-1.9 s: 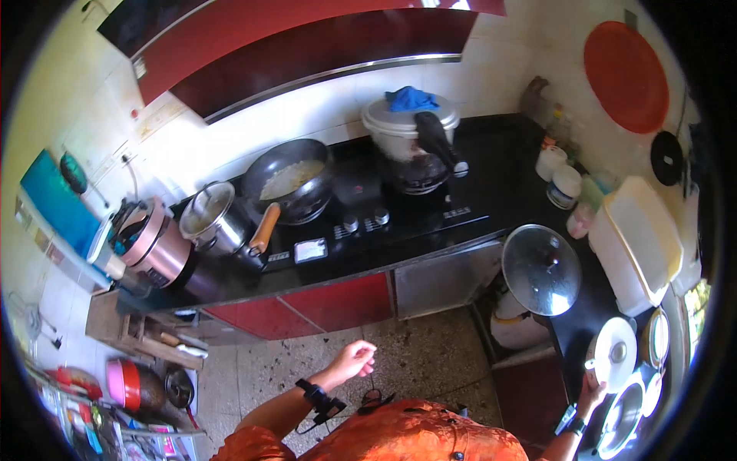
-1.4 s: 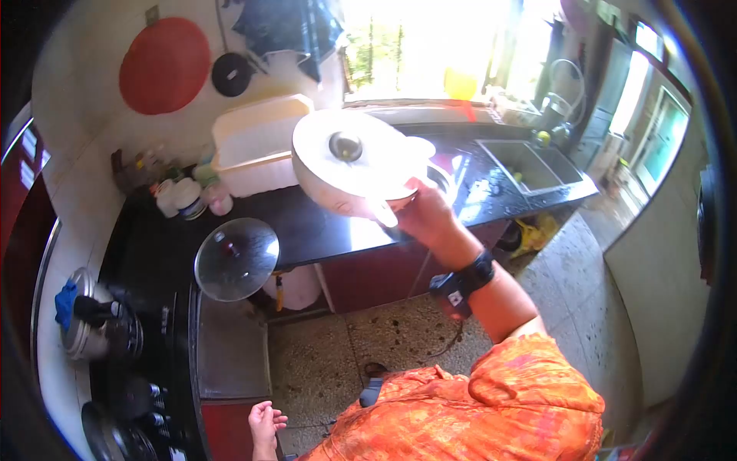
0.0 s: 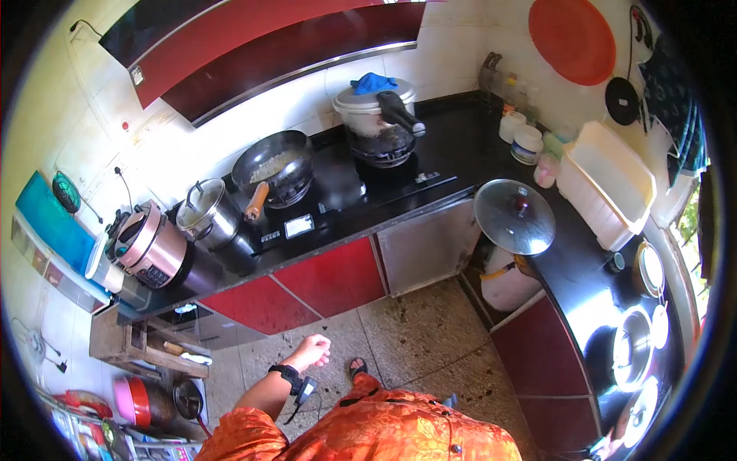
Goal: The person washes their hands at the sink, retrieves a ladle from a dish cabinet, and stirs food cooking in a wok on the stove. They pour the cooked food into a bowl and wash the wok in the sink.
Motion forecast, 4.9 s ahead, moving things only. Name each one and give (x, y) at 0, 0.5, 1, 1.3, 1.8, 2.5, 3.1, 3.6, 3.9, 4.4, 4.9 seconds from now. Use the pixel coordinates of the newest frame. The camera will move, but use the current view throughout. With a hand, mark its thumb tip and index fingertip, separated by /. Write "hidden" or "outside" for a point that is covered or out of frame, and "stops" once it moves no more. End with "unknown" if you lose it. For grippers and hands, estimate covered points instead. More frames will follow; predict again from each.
white ceramic bowl: (639, 413) (625, 400) stops
pressure cooker with black handle: (377, 120) (377, 120) (377, 120) (377, 120) (377, 120) (377, 120) (380, 117) (384, 119) (384, 119) (370, 116) (361, 116)
left hand: (327, 340)/(329, 341) (290, 307)/(293, 307) (263, 388)/(264, 390) (273, 385)/(274, 386) (266, 352)/(268, 353) (267, 361)/(269, 362) (267, 348)/(269, 349) (269, 359)/(270, 360) (265, 343)/(267, 344) (260, 325)/(263, 331) (268, 200)/(273, 202)
right hand: (620, 434)/(624, 435) (404, 263)/(408, 259) (329, 202)/(331, 192) (333, 202)/(332, 193) (322, 199)/(337, 188) (357, 193)/(360, 183) (416, 133)/(427, 120) (432, 131)/(438, 113) (433, 130)/(439, 113) (410, 113)/(414, 93) (257, 186)/(255, 200)

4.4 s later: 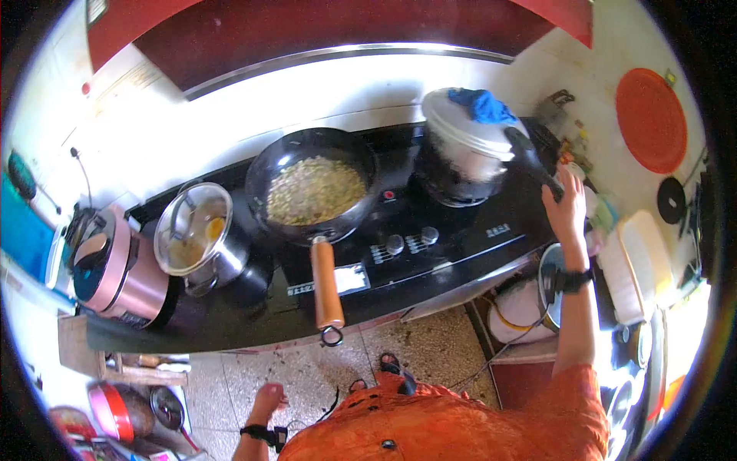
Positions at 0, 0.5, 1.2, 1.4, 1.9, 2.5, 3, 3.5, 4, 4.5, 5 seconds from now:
black wok with wooden handle: (312, 184) (313, 184) (320, 168) (312, 177) (329, 184) (505, 344) hidden hidden hidden hidden hidden
left hand: (281, 384)/(283, 388) (347, 287)/(352, 287) (321, 295)/(319, 294) (317, 321)/(314, 321) (336, 366)/(334, 366) outside unknown
right hand: (547, 185)/(561, 164) (315, 246)/(308, 267) (290, 251)/(294, 262) (285, 286)/(290, 292) (303, 322)/(307, 315) outside unknown

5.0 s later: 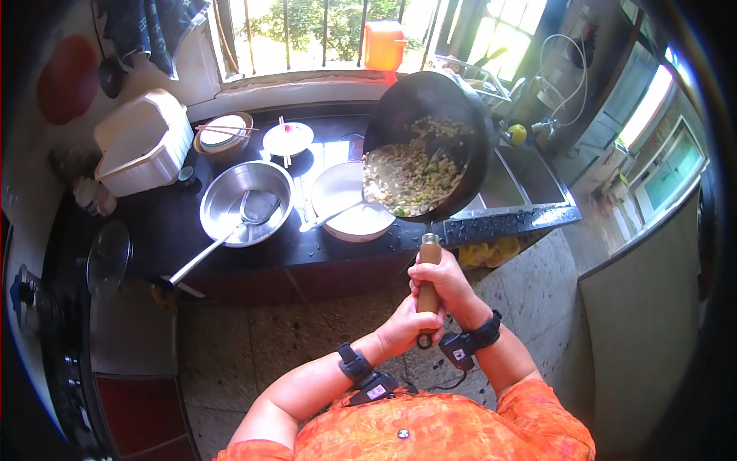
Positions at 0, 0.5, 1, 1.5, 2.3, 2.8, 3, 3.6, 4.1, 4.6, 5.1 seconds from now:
metal serving spoon: (339, 212) (339, 212) (339, 212) (339, 212) (339, 212) (339, 212) (340, 214) (337, 214) (371, 115) (334, 149) (332, 182)
black wok with wooden handle: (428, 146) (411, 143) (401, 137) (385, 146) (399, 144) (407, 129) (411, 118) (408, 121) (404, 127) (402, 133) (388, 130)
left hand: (442, 316)/(441, 312) (440, 314)/(439, 308) (439, 303)/(434, 296) (442, 307)/(439, 301) (444, 306)/(441, 297) (447, 311)/(446, 292) (330, 216)/(320, 213) (307, 248)/(310, 237) (322, 171)/(342, 138) (303, 180)/(320, 157) (310, 230)/(318, 201)
right hand: (412, 265)/(420, 261) (407, 268)/(414, 260) (402, 268)/(409, 255) (407, 271)/(411, 258) (405, 271)/(411, 260) (409, 267)/(415, 257) (410, 260)/(414, 250) (414, 253)/(420, 243) (412, 256)/(417, 246) (417, 262)/(422, 249) (414, 254)/(421, 242)

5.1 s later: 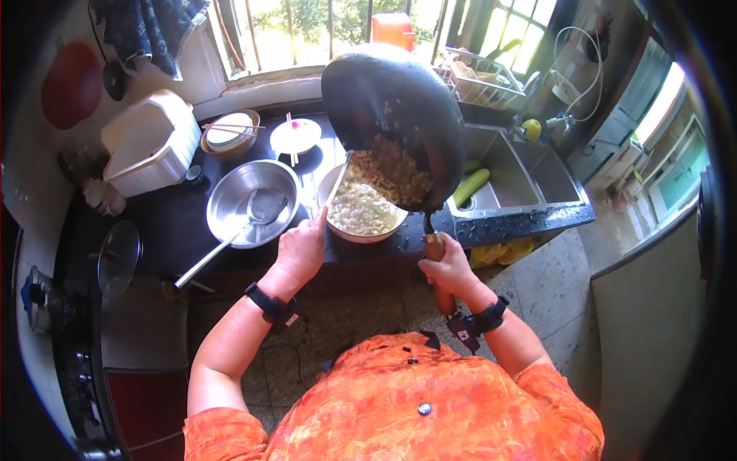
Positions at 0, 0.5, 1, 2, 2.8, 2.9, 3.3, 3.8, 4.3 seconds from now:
metal serving spoon: (339, 182) (343, 165) (339, 196) (366, 188) (342, 198) (348, 191) (381, 203) (365, 208) (352, 188)
left hand: (314, 233)/(322, 203) (318, 203)/(331, 174) (304, 242)/(319, 213) (327, 221)/(348, 193) (302, 244)/(317, 220) (309, 236)/(326, 209) (331, 234)/(354, 210) (319, 227)/(342, 208) (310, 222)/(330, 196)
right hand: (420, 259)/(427, 247) (422, 260)/(429, 249) (427, 255)/(434, 244) (433, 249)/(435, 234) (437, 250)/(441, 237) (437, 251)/(442, 239) (438, 257)/(440, 241) (433, 256)/(437, 240) (415, 263)/(426, 253)

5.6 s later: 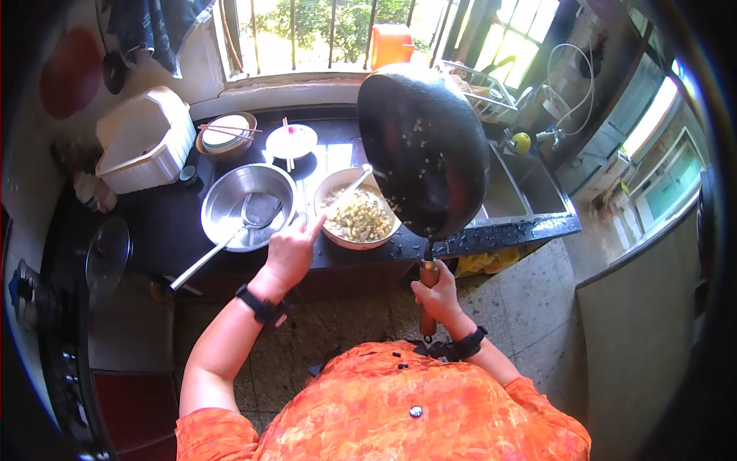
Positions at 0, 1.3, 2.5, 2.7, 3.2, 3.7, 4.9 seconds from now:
metal serving spoon: (348, 191) (406, 189) (374, 197) (357, 205) (359, 208) (370, 210) (370, 210)
black wok with wooden handle: (423, 151) hidden (402, 145) (404, 143) (406, 147) (425, 141) (431, 142)
left hand: (303, 236)/(324, 211) (355, 228)/(378, 199) (336, 239)/(351, 210) (321, 261)/(331, 233) (337, 230)/(339, 222) (280, 256)/(278, 250) (305, 261)/(299, 239)

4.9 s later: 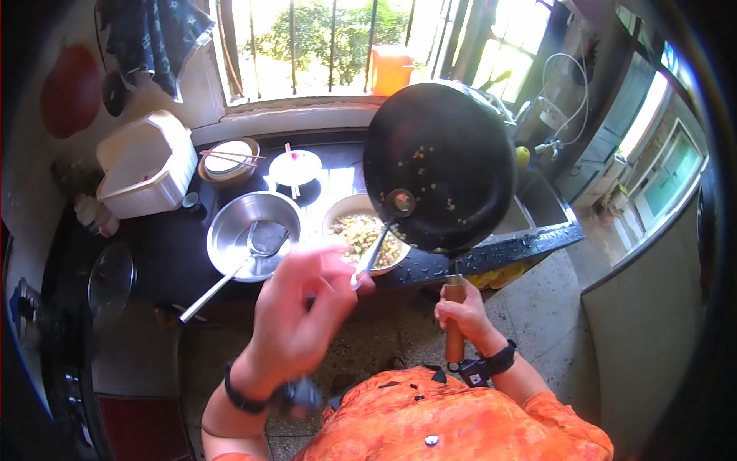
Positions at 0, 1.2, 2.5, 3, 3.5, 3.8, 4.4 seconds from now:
metal serving spoon: (381, 236) (354, 184) (376, 208) (355, 240) (394, 225) (370, 245) (342, 250)
black wok with wooden handle: (439, 167) (411, 172) (407, 168) (400, 166) stops
left hand: (328, 297)/(319, 275) (327, 242)/(340, 207) (339, 262)/(358, 228) (311, 286)/(331, 259) (351, 271)/(369, 242) (317, 281)/(342, 259) (294, 289)/(312, 268)

